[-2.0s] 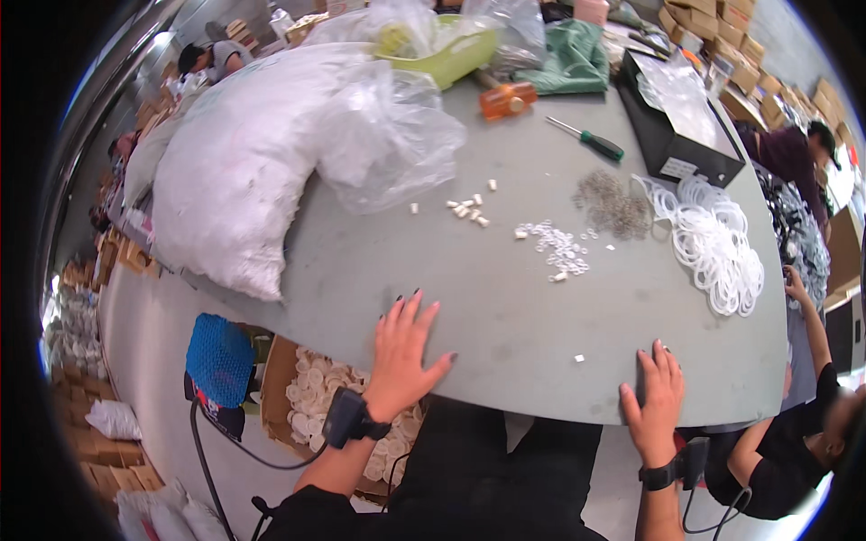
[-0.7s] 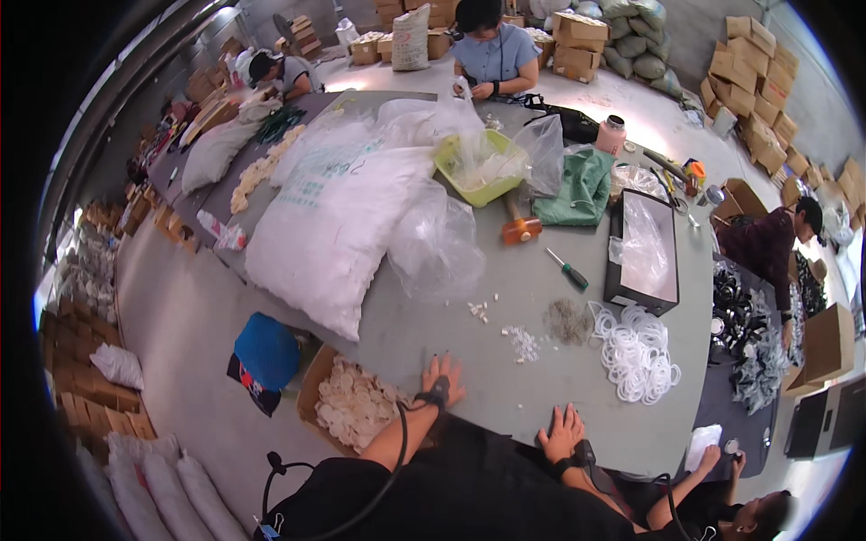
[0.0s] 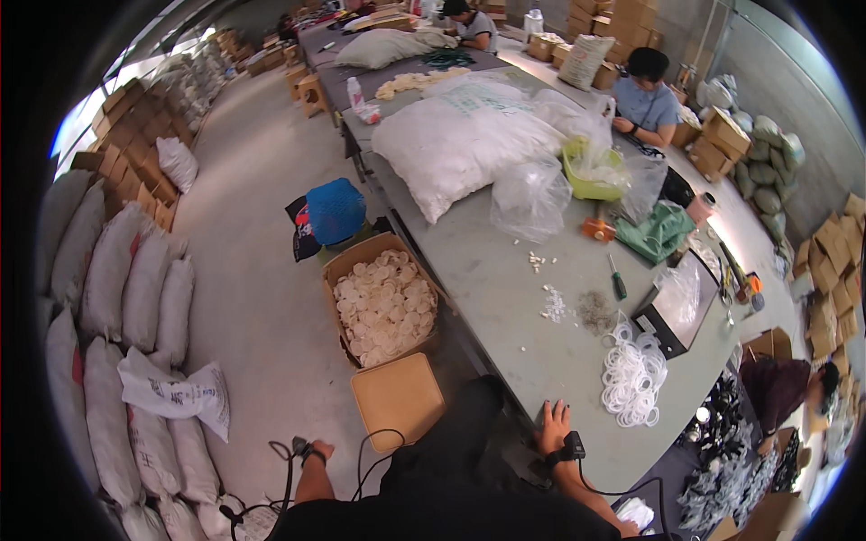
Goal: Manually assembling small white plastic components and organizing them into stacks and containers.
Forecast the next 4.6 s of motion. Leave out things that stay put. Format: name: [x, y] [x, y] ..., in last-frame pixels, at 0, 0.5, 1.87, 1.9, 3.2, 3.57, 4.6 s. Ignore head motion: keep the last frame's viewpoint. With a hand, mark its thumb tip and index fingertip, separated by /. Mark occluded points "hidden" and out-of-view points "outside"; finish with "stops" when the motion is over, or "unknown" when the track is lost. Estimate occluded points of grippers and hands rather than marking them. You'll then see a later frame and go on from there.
clear plastic water bottle: [356, 95] [356, 95] [356, 95] [356, 95] [356, 95] [354, 97] [414, 126]
left hand: [335, 447]/[328, 450] [307, 461]/[307, 460] [252, 395]/[255, 397] [247, 403]/[249, 405] [223, 222]/[223, 225] [259, 174]/[259, 178] [336, 109]/[339, 112]
right hand: [535, 435]/[549, 403] [538, 440]/[549, 407] [321, 400]/[327, 401] [307, 386]/[313, 387] [303, 138]/[311, 137] [351, 103]/[361, 101] [415, 124]/[421, 132]

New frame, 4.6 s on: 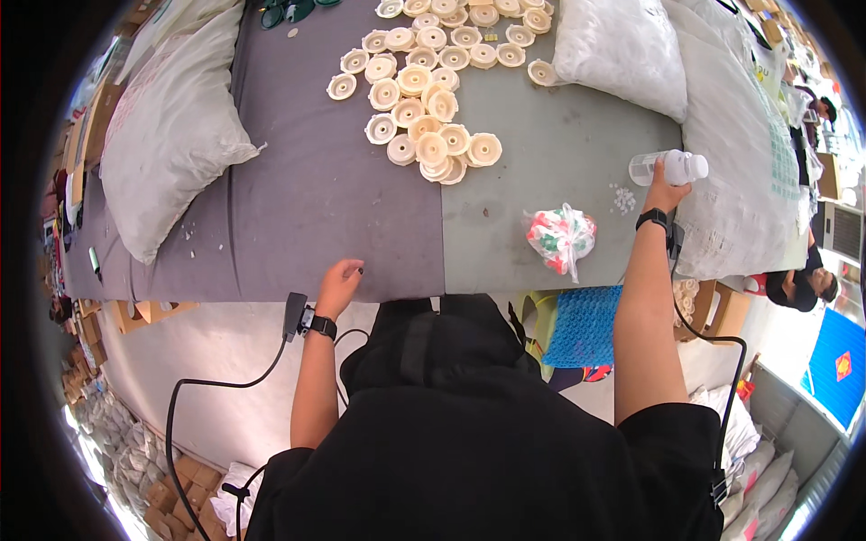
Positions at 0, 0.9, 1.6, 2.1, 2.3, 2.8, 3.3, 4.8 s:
small bunch of cream plastic caps: [441, 149] [436, 149] [454, 130] [471, 155] [497, 213] [574, 424] [617, 471] [769, 231]
left hand: [357, 271]/[361, 263] [421, 133]/[407, 112] [441, 114]/[440, 107] [443, 137]/[440, 122] [464, 185]/[472, 170] [580, 420]/[586, 406] [629, 468]/[631, 461] [771, 221]/[764, 212]
right hand: [656, 159]/[686, 172] [458, 142]/[483, 125] [481, 127]/[474, 120] [495, 155]/[479, 140] [523, 217]/[514, 197] [585, 435]/[588, 417] [624, 479]/[627, 468] [783, 245]/[776, 233]

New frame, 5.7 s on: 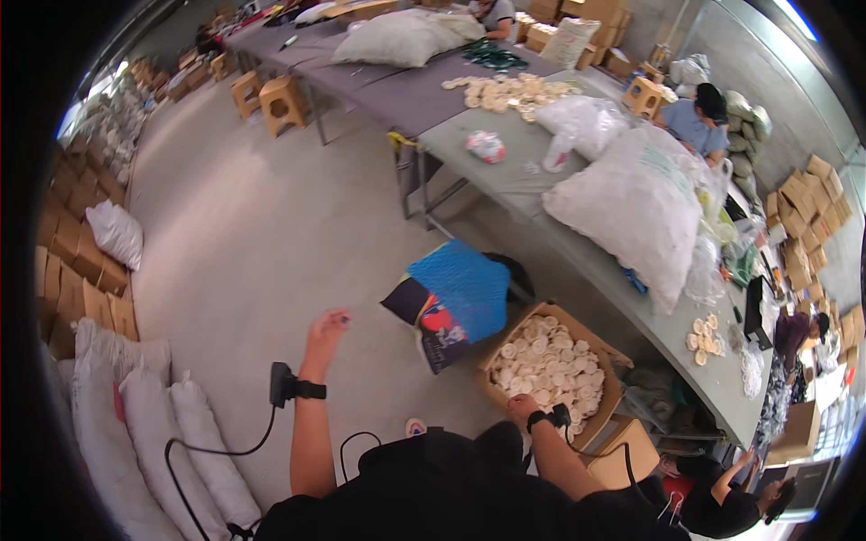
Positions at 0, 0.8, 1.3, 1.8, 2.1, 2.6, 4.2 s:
large bunch of cream plastic caps: [494, 92] [494, 92] [494, 92] [494, 92] [494, 92] [489, 102] [479, 69]
small bunch of cream plastic caps: hidden hidden [481, 114] [467, 111] [442, 127] stops
left hand: [336, 331]/[339, 320] [243, 194]/[247, 194] [340, 89]/[342, 89] [451, 101]/[451, 96] [449, 95]/[450, 90] [472, 87]/[473, 83] [490, 58]/[492, 61]
right hand: [502, 401]/[502, 401] [488, 190]/[490, 192] [505, 133]/[516, 140] [495, 120]/[505, 121] [508, 112]/[521, 114] [527, 112]/[535, 115] unknown

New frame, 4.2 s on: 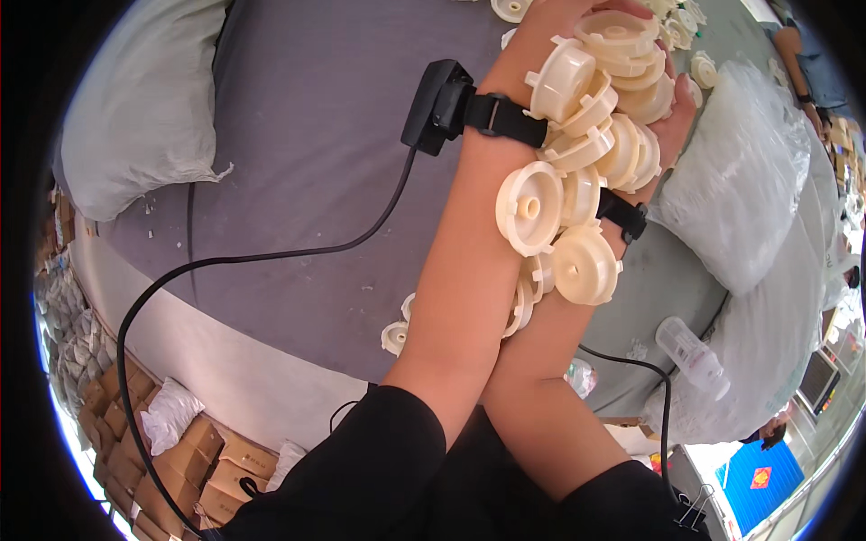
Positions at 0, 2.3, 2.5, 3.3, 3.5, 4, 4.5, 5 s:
large bunch of cream plastic caps: [585, 162] hidden hidden [555, 531] [568, 535] [615, 527] [687, 502] [722, 484]

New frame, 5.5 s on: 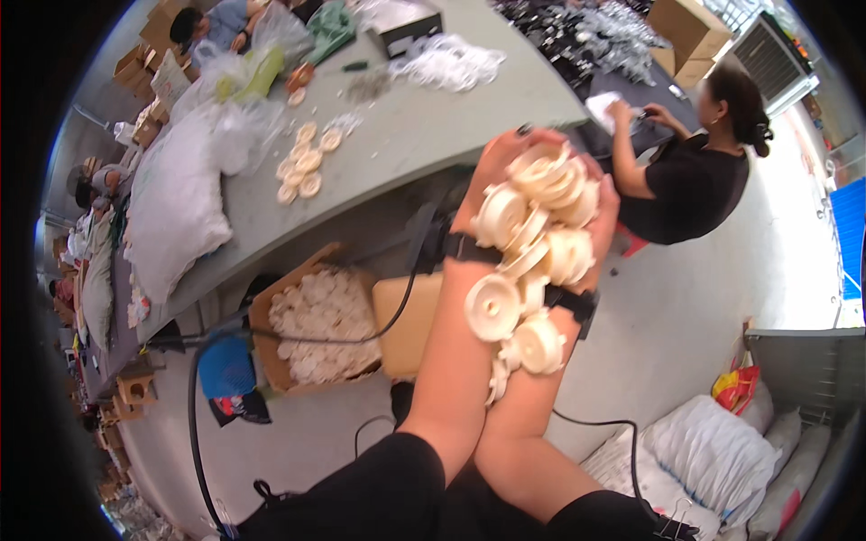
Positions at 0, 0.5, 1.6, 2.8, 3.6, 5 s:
large bunch of cream plastic caps: [533, 257] [564, 193] [379, 100] [340, 130] stops
left hand: [519, 132]/[553, 142] [556, 68]/[585, 74] [299, 63]/[315, 53] [247, 163]/[247, 161] outside [154, 465]/[151, 462]
right hand: [611, 177]/[578, 155] [602, 253]/[603, 237] [345, 35]/[333, 51] [348, 43]/[346, 50] [360, 348]/[364, 348] [156, 370]/[155, 357]

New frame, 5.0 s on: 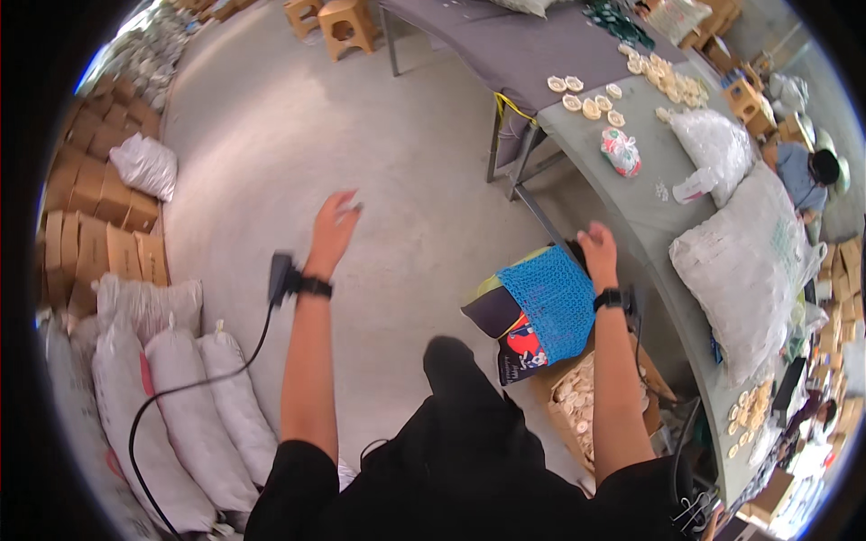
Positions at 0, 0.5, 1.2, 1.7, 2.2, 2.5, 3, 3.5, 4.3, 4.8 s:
small bunch of cream plastic caps: [587, 99] [581, 102] [582, 102] [587, 99] [597, 77] [596, 67] [586, 52] [568, 43] [572, 41] [591, 44]
left hand: [351, 217]/[347, 199] [493, 136]/[498, 114] [564, 114]/[571, 104] [574, 111]/[580, 108] [593, 83]/[598, 91] [586, 74]/[594, 83] [573, 57]/[591, 66] [554, 38]/[573, 46] [560, 48]/[577, 52] [583, 50]/[595, 59]
right hand: [575, 232]/[587, 222] [569, 117]/[587, 110] [571, 127]/[585, 117] [584, 113]/[597, 113] [599, 87]/[604, 91] [611, 81]/[609, 84] [575, 70]/[588, 61] [593, 117]/[614, 113] [602, 57]/[615, 62] [586, 56]/[601, 55]

